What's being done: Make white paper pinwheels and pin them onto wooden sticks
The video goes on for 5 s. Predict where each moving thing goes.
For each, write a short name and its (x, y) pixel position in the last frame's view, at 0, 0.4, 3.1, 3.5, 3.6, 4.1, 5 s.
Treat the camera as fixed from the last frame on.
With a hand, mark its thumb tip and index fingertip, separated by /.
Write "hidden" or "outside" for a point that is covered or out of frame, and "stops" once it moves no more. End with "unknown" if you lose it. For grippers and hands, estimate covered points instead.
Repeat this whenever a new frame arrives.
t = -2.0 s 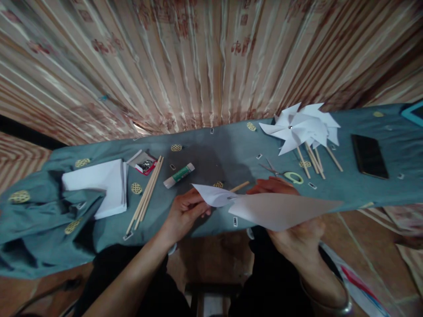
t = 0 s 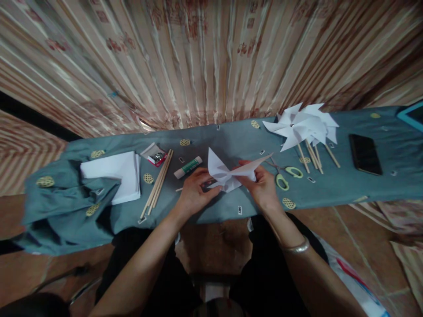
white paper pinwheel on a wooden stick: (229, 175) (221, 174) (215, 194) (216, 185) (217, 184) (216, 171) (197, 147)
left hand: (221, 186)/(222, 177) (220, 179)/(217, 177) (213, 189)/(212, 192) (214, 185)/(213, 186) (216, 187)/(214, 184) (215, 183)/(213, 175) (203, 167)/(197, 165)
right hand: (234, 174)/(238, 164) (225, 174)/(229, 166) (222, 195)/(220, 184) (222, 188)/(222, 182) (222, 186)/(223, 182) (229, 170)/(232, 154) (194, 204)/(194, 207)

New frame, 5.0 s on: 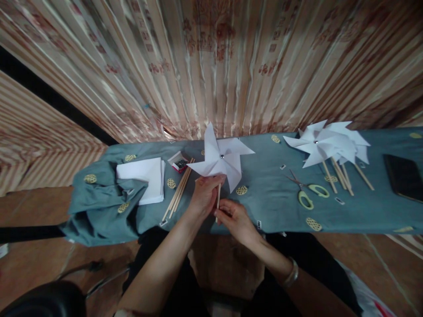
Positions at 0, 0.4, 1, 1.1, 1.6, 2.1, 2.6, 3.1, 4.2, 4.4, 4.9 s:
white paper pinwheel on a wooden stick: (222, 157) (238, 146) (240, 149) (243, 151) (244, 151) (242, 150) (248, 154) (244, 150) (251, 154) (248, 152) (244, 149)
left hand: (229, 176)/(222, 174) (235, 187)/(232, 182) (239, 187)/(235, 183) (239, 188)/(236, 184) (240, 189)/(236, 185) (239, 189)/(237, 184) (240, 191)/(238, 187) (239, 189)/(237, 186) (247, 196)/(242, 189) (245, 193)/(240, 186) (240, 190)/(237, 184)
right hand: (214, 212)/(214, 214) (223, 202)/(224, 204) (259, 177)/(255, 176) (259, 176)/(256, 175) (253, 179)/(254, 178) (264, 175)/(263, 178) (272, 168)/(272, 163) (257, 177)/(256, 183) (284, 165)/(284, 160) (278, 168)/(278, 167) (258, 179)/(257, 184)

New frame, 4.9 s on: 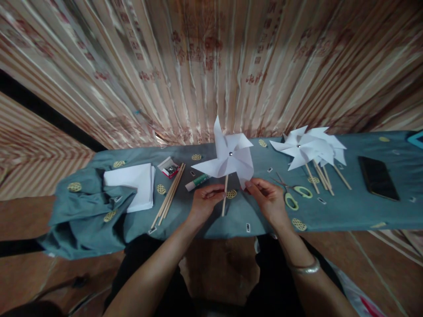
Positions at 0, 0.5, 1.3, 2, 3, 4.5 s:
white paper pinwheel on a wooden stick: (231, 154) (234, 156) (244, 165) (235, 157) stops
left hand: (228, 194)/(226, 188) (232, 196)/(229, 190) (235, 205)/(234, 198) (232, 198)/(230, 192) stops
right hand: (245, 183)/(244, 188) (231, 190)/(231, 197) (266, 170)/(266, 166) (252, 180)/(252, 182) (269, 174)/(267, 182) (235, 189)/(237, 195)

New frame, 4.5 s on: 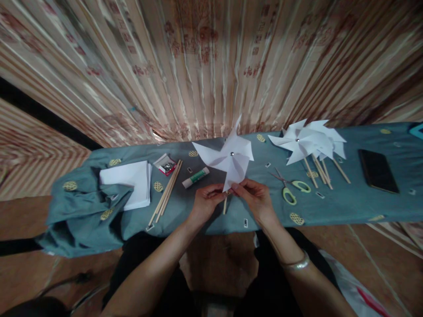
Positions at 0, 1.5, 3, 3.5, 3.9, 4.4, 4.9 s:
right hand: (231, 185)/(233, 192) (254, 173)/(255, 173) (267, 173)/(267, 172) (253, 175)/(254, 174) (239, 182)/(241, 190) (226, 189)/(227, 196) (266, 165)/(267, 161)

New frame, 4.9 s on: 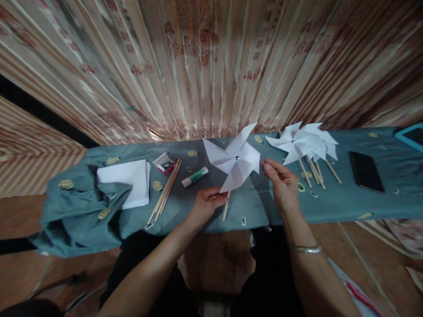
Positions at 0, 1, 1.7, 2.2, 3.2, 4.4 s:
white paper pinwheel on a wooden stick: (237, 158) (230, 154) (232, 155) (236, 157) (299, 143) (299, 145)
left hand: (231, 200)/(230, 192) (229, 194)/(227, 188) (232, 196)/(229, 189) (243, 201)/(239, 193) (240, 209)/(241, 198) unknown
right hand: (264, 165)/(265, 161) (242, 179)/(241, 182) (230, 188)/(230, 187) (236, 191)/(235, 192) (295, 168)/(297, 170) (137, 222)/(142, 224)

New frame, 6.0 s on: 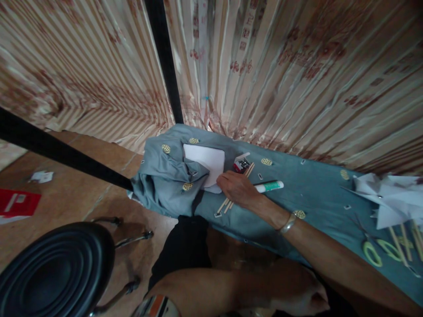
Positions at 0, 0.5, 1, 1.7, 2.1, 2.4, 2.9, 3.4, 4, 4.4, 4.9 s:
white paper sheet: (208, 163) (221, 169) (376, 209) (319, 211) (314, 210) (305, 207) (304, 207) (303, 207) (303, 207) (305, 207) (307, 212)
left hand: (329, 314)/(320, 309) (328, 297)/(325, 295) (303, 234)/(306, 231) (304, 222)/(302, 218) (312, 250)/(322, 234) (305, 253)/(309, 225) (305, 255)/(305, 223) (303, 254)/(301, 223) (302, 253)/(299, 223) (303, 253)/(299, 222) (276, 240)/(277, 215)
right hand: (219, 182)/(221, 187) (237, 182)/(231, 184) (390, 259)/(384, 248) (336, 233)/(329, 227) (324, 217)/(320, 218) (314, 211)/(311, 210) (312, 207)/(310, 209) (312, 206)/(311, 207) (313, 209)/(313, 201) (308, 221)/(316, 206) (338, 237)/(344, 223)

